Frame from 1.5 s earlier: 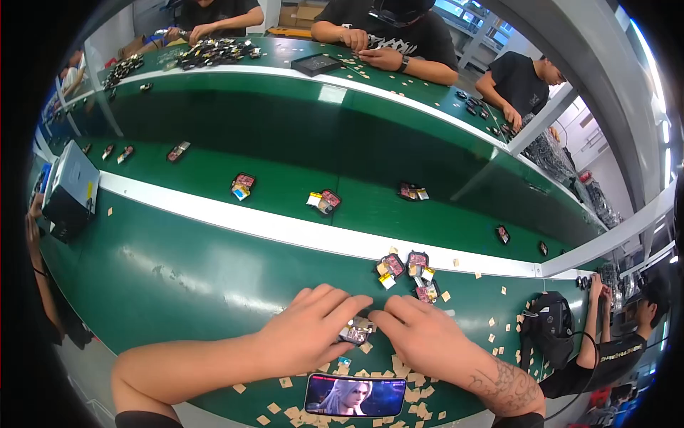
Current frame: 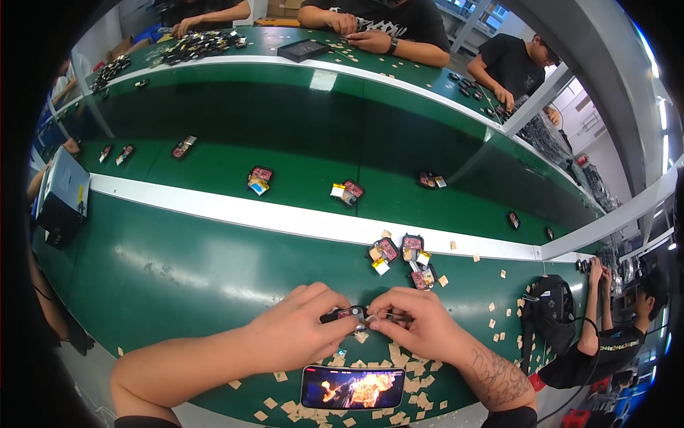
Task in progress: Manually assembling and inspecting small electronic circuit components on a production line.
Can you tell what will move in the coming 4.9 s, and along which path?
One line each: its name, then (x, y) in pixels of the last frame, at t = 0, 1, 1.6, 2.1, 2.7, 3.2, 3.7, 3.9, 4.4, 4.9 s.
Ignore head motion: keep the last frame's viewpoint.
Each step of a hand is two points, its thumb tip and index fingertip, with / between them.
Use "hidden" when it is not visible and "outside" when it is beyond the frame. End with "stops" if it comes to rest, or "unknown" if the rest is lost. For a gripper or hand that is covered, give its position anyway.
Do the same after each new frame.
black watch case with red circuit board: (351, 318) (351, 319) (352, 326) (395, 317) (517, 213) (528, 217) stops
black watch case with red circuit board: (429, 180) (429, 180) (429, 180) (429, 180) (429, 180) (487, 204) (395, 310) (391, 315) (382, 321) (383, 323)
metal tweezers: (389, 317) (379, 321) (377, 321) hidden hidden hidden hidden hidden (403, 323) (395, 326)
left hand: (336, 340)/(353, 326) (331, 340)/(353, 322) (332, 341)/(353, 317) (363, 321)/(367, 300) (401, 222)/(416, 177) (472, 209)/(486, 188) (366, 330)/(388, 289) (367, 337)/(394, 296) (370, 341)/(390, 302) (369, 343)/(385, 309)
right hand: (375, 326)/(373, 312) (364, 326)/(360, 309) (359, 322)/(359, 312) (384, 310)/(386, 297) (497, 213)/(499, 213) (516, 228)/(512, 236) (438, 318)/(432, 309) (406, 338)/(397, 323) (406, 334)/(400, 320) (397, 337)/(394, 326)

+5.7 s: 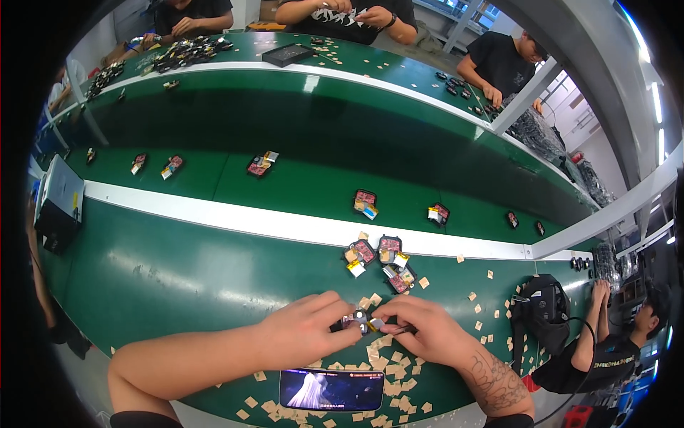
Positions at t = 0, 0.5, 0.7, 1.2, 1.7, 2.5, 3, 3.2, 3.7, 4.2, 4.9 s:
black watch case with red circuit board: (354, 322) (351, 319) (349, 321) (382, 329) (493, 228) (515, 226) stops
black watch case with red circuit board: (438, 214) (438, 214) (438, 214) (438, 214) (411, 246) (346, 313) (339, 322) (339, 323) (339, 323) (343, 323) (347, 323)
metal tweezers: (394, 327) (382, 335) (381, 332) hidden hidden hidden hidden hidden (355, 325) (354, 327) (377, 322)
left hand: (338, 340)/(353, 332) (347, 346)/(355, 328) (348, 345)/(357, 325) (350, 345)/(361, 328) (462, 230)/(472, 206) (343, 334)/(362, 313) (332, 341)/(343, 308) (330, 340)/(341, 310) (328, 340)/(336, 315) (331, 340)/(338, 315) (332, 343)/(346, 327)
right hand: (383, 331)/(376, 318) (371, 336)/(362, 316) (370, 335)/(362, 315) (362, 322)/(364, 305) (482, 227)/(485, 219) (451, 285)/(454, 290) (370, 347)/(352, 328) (378, 340)/(363, 323) (369, 336)/(361, 324) (377, 342)/(367, 330) (358, 324)/(360, 311)

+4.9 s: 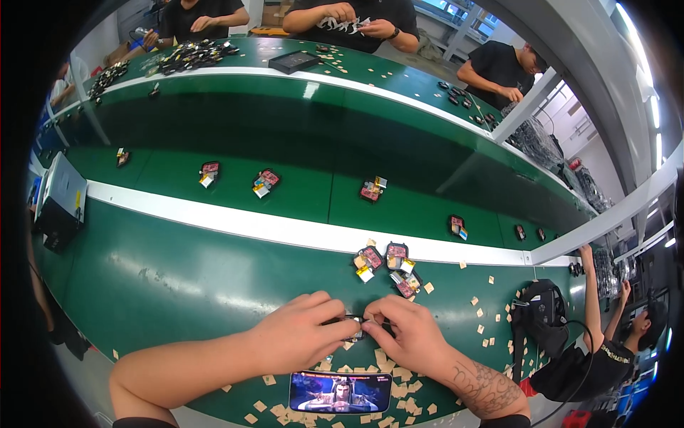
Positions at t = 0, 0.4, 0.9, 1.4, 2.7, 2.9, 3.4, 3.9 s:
black watch case with red circuit board: (354, 326) (350, 327) (347, 324) (351, 330) (515, 234) (518, 234) (528, 235) (528, 235)
black watch case with blue-tabbed battery: (457, 227) (457, 227) (457, 227) (457, 227) (500, 240) (493, 250) (326, 296) (301, 306)
black watch case with red circuit board: (372, 189) (372, 189) (372, 189) (372, 189) (372, 189) (372, 189) (453, 207) (344, 266)
metal tweezers: (383, 325) (390, 328) (378, 335) (375, 330) (519, 235) hidden hidden hidden
left hand: (338, 346)/(352, 331) (332, 348)/(350, 333) (331, 347)/(351, 330) (334, 345)/(348, 328) (478, 240)/(493, 220) (463, 252)/(480, 231) (304, 308)/(317, 278) (295, 325)/(307, 286)
right hand: (364, 328)/(366, 315) (375, 334)/(368, 321) (363, 338)/(359, 320) (361, 331)/(360, 322) (510, 235)/(513, 239) (490, 228)/(496, 220) (421, 217)/(426, 200) (350, 287)/(355, 255)

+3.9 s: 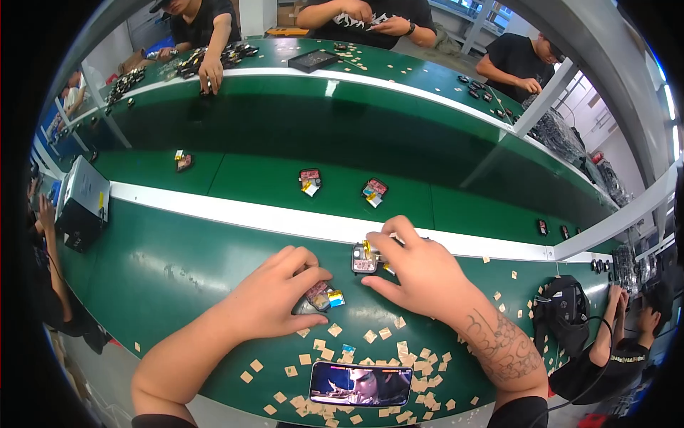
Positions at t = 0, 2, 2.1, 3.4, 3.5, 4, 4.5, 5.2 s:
black watch case with blue-tabbed battery: (321, 296) (334, 304) (333, 304) (329, 304) stops
metal tweezers: hidden hidden hidden (365, 320) (364, 320) (363, 317) (371, 316) (382, 314)
left hand: (317, 318)/(330, 279) (340, 337)/(350, 312) (340, 337)/(350, 312) (341, 337)/(349, 307) (342, 338)/(349, 307) (340, 337)/(348, 307) stops
right hand: (372, 280)/(377, 248) (385, 339)/(373, 320) (383, 338)/(373, 321) (395, 336)/(371, 314) (392, 336)/(371, 319) (375, 324)/(365, 312) (381, 353)/(388, 342) (365, 317)/(362, 305)

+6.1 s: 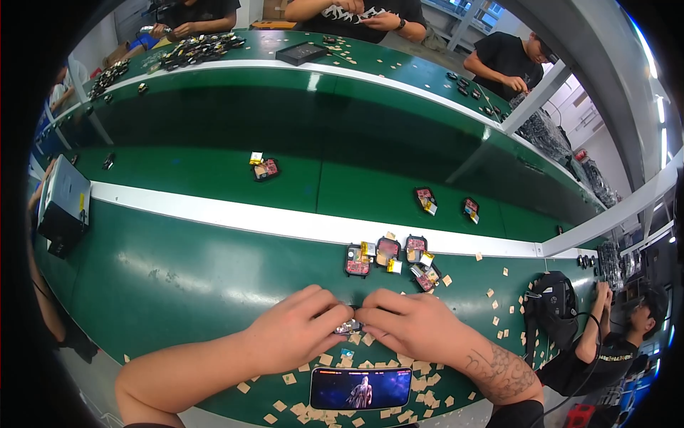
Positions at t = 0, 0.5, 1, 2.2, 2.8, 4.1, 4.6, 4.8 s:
black watch case with blue-tabbed battery: (348, 324) (344, 317) (347, 318) (438, 331) hidden (539, 230) stops
black watch case with red board and blue film: (471, 210) (471, 210) (471, 210) (471, 210) (471, 210) (350, 334) (354, 338) (356, 338)
black watch case with red circuit board: (425, 200) (425, 200) (425, 200) (425, 200) (454, 206) (382, 291) stops
metal tweezers: (387, 317) (388, 317) (379, 324) hidden hidden hidden (369, 347) hidden
left hand: (340, 340)/(347, 317) (334, 343)/(348, 324) (341, 341)/(348, 322) (377, 333)/(399, 316) (443, 213)/(454, 197) (346, 352)/(357, 306) (350, 358)/(353, 326) (349, 359)/(349, 329)
right hand: (372, 330)/(359, 315) (371, 327)/(363, 311) (363, 328)/(357, 310) (387, 313)/(385, 300) (504, 217)/(511, 213) (372, 352)/(350, 325) (394, 358)/(379, 342) (385, 357)/(381, 347)

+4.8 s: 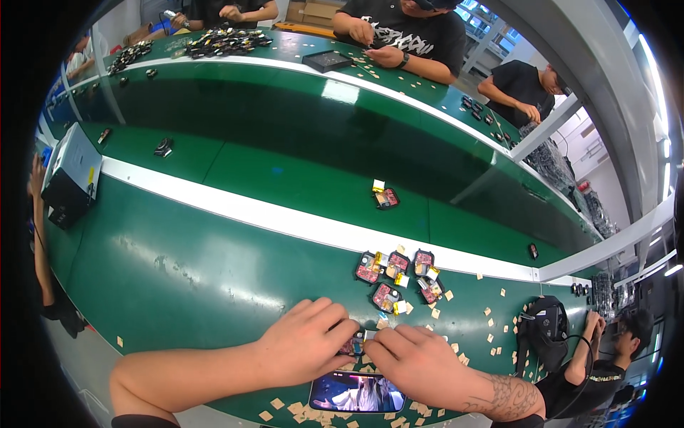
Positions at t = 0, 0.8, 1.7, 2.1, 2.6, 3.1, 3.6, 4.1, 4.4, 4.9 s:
metal tweezers: hidden hidden (377, 347) (378, 343) (380, 338) (390, 344) (380, 351) (380, 348) (376, 346) (372, 352)
left hand: (348, 363)/(352, 333) (350, 362)/(351, 338) (348, 363)/(353, 333) (345, 361)/(354, 329) (343, 360)/(354, 334) (335, 362)/(352, 349) (341, 361)/(352, 345) (344, 363)/(349, 344) (344, 363)/(352, 340) (346, 360)/(353, 338)
right hand: (384, 363)/(382, 353) (388, 363)/(375, 346) (387, 354)/(376, 345) (409, 353)/(413, 345) (364, 344)/(363, 327) (373, 352)/(368, 337) (363, 351)/(361, 337) (361, 349)/(360, 335) (357, 347)/(359, 335) (360, 356)/(362, 348)

